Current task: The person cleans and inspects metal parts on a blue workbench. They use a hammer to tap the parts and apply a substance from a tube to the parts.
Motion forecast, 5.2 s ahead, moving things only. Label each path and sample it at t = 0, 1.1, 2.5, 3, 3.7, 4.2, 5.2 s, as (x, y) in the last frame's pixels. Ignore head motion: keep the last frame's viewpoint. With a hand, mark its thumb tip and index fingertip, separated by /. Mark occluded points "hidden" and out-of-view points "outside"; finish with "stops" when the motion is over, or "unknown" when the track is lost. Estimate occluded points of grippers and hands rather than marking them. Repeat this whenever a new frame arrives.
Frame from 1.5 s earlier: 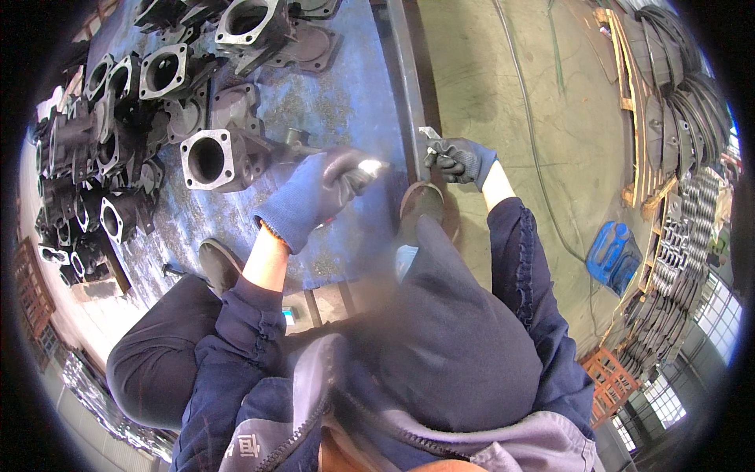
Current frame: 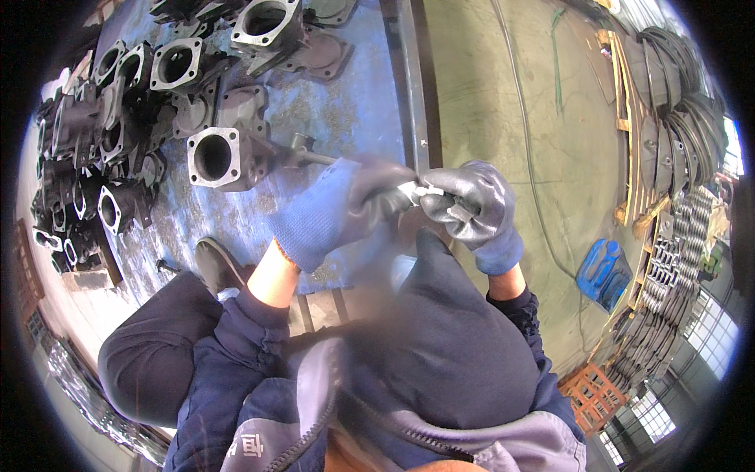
silver and blue tube: (406, 191) (382, 172) (356, 145) (357, 146) (350, 147) (361, 149) (348, 206)
thin metal scraper blade: (434, 190) (427, 160) hidden hidden hidden hidden (438, 152)
left hand: (375, 194)/(409, 177) (350, 185)/(366, 157) (339, 164)/(345, 139) (342, 159)/(338, 153) (341, 157)/(336, 141) (343, 165)/(339, 154) (343, 208)/(338, 200)
right hand: (426, 206)/(427, 178) (444, 207)/(440, 163) (402, 223)/(405, 205) (401, 189)/(406, 176) (399, 193)/(399, 173) (399, 192)/(399, 171) (448, 168)/(444, 156)

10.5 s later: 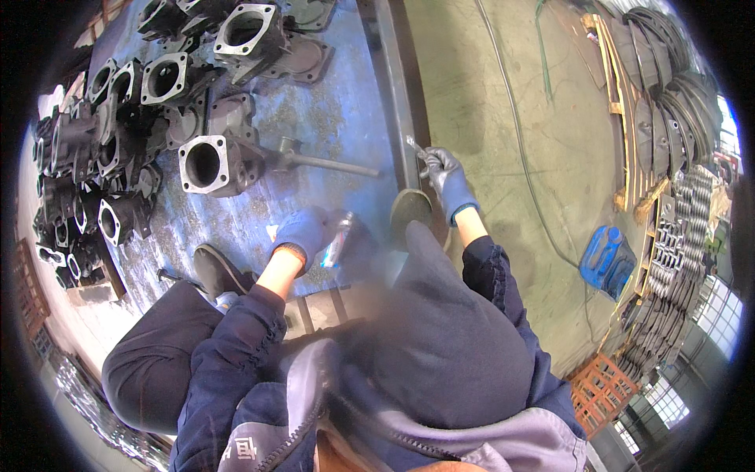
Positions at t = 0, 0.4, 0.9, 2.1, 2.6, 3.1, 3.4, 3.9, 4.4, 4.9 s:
gray flanged metal casting: (223, 153) (223, 153) (223, 153) (223, 153) (227, 159) (236, 172) (230, 173) stops
thin metal scraper blade: (418, 149) (420, 154) (423, 152) (418, 135) (274, 117) (272, 127) (269, 133) (265, 130) stops
left hand: (336, 223)/(323, 224) (339, 222)/(326, 222) (337, 219)/(327, 224) (180, 187)/(178, 182) (212, 183)/(211, 172) (216, 202)/(219, 184) (213, 198)/(215, 180) (214, 199)/(215, 181) (213, 197)/(214, 182) (212, 196)/(212, 176)
right hand: (427, 157)/(422, 158) (427, 164)/(426, 164) (435, 163)/(432, 157) (428, 153)/(422, 146) (280, 121)/(271, 116) (282, 129)/(268, 127) (283, 131)/(265, 127) (271, 132)/(271, 129) (275, 129)/(259, 128) (276, 123)/(268, 122)

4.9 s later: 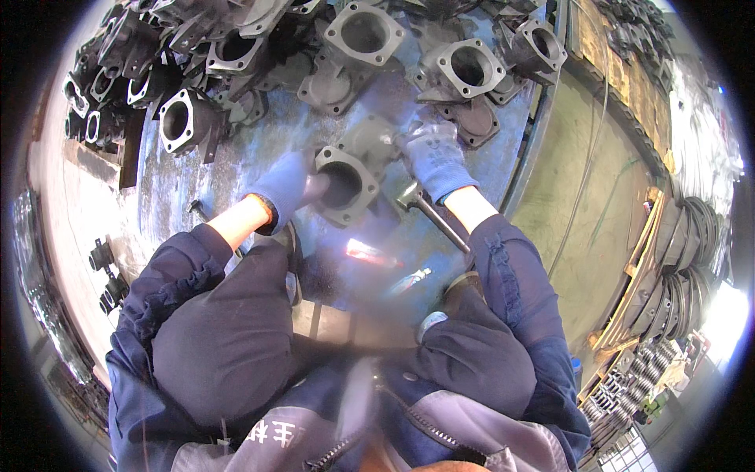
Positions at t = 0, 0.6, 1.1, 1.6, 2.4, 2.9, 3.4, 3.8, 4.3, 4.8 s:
gray flanged metal casting: (355, 171) (356, 170) (346, 180) (364, 183) (361, 199) (385, 145) (664, 261) (592, 239) (535, 224) (524, 235)
thin metal scraper blade: (395, 140) (406, 139) (439, 169) (409, 182) (408, 188) (468, 142) (714, 354) (671, 359) (649, 295) (630, 291)
left hand: (324, 181)/(327, 156) (316, 183)/(315, 163) (291, 161)/(295, 160) (309, 190)/(315, 186) (316, 207)/(319, 198) (323, 150)/(330, 163) (633, 407)/(673, 244) (543, 221)/(543, 182) (471, 237)/(487, 209) (464, 247)/(472, 227)
right hand: (408, 148)/(400, 140) (418, 145)/(413, 129) (416, 186)/(422, 183) (389, 229)/(403, 221) (395, 221)/(401, 220) (449, 168)/(429, 164) (674, 367)/(677, 311) (640, 333)/(644, 308) (612, 279)/(601, 259) (587, 279)/(586, 267)

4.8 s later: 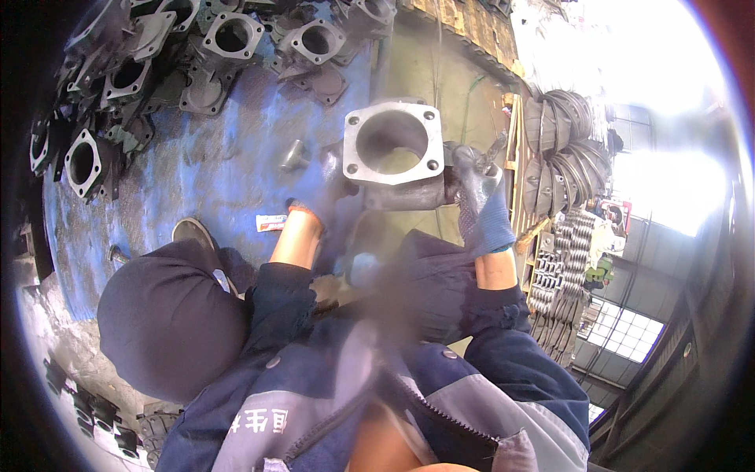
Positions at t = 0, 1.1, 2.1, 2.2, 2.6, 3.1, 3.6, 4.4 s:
gray flanged metal casting: (395, 153) (437, 157) (444, 139) (445, 142) (439, 136) (372, 133) (328, 157) (339, 149)
thin metal scraper blade: (497, 147) (513, 158) (523, 151) (524, 152) (527, 146) (495, 147) (422, 186) (430, 185)
left hand: (351, 180)/(351, 163) (376, 143)/(370, 136) (360, 145)/(366, 126) (360, 144)/(367, 123) (315, 139)/(345, 116) (308, 141)/(311, 122) (319, 147)/(322, 129) (300, 140)/(324, 122)
right hand: (455, 152)/(453, 148) (455, 172)/(456, 152) (482, 156)/(476, 137) (476, 159)/(475, 139) (495, 153)/(475, 136) (476, 151)/(438, 131) (394, 194)/(384, 156) (403, 180)/(395, 157)

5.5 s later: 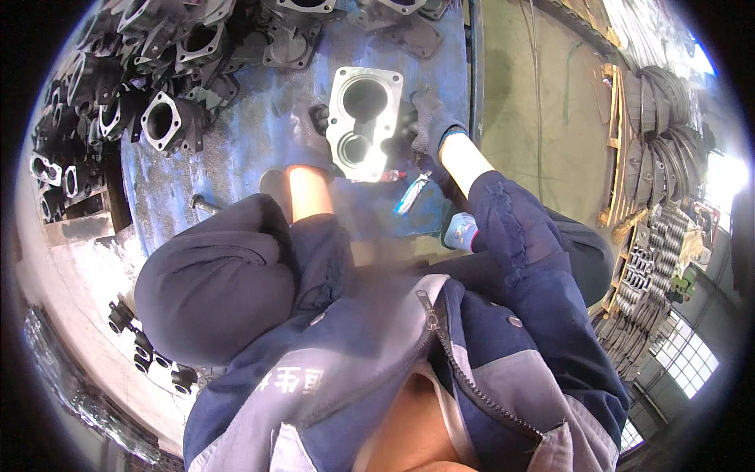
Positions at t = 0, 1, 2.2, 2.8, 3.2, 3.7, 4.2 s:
gray flanged metal casting: (365, 123) (348, 93) (337, 98) (332, 108) stops
thin metal scraper blade: hidden (485, 124) (463, 93) hidden hidden hidden hidden
steel hammer with long metal handle: (404, 115) (404, 115) (404, 115) (404, 115) (412, 100) (431, 94) (456, 87)
small dark hammer: (206, 205) (206, 205) (206, 205) (206, 205) (205, 219) (205, 236) (184, 212)
left hand: (294, 94)/(319, 102) (336, 94)/(320, 76) (325, 113)/(304, 102) (315, 117)/(294, 104) (85, 366)/(64, 333) (221, 221)/(215, 226) (203, 194)/(200, 188)
right hand: (406, 106)/(405, 110) (473, 121)/(476, 125) (467, 93)/(470, 89) (455, 96)/(463, 91) (425, 113)/(428, 111) (439, 109)/(446, 104) (422, 124)/(429, 121)

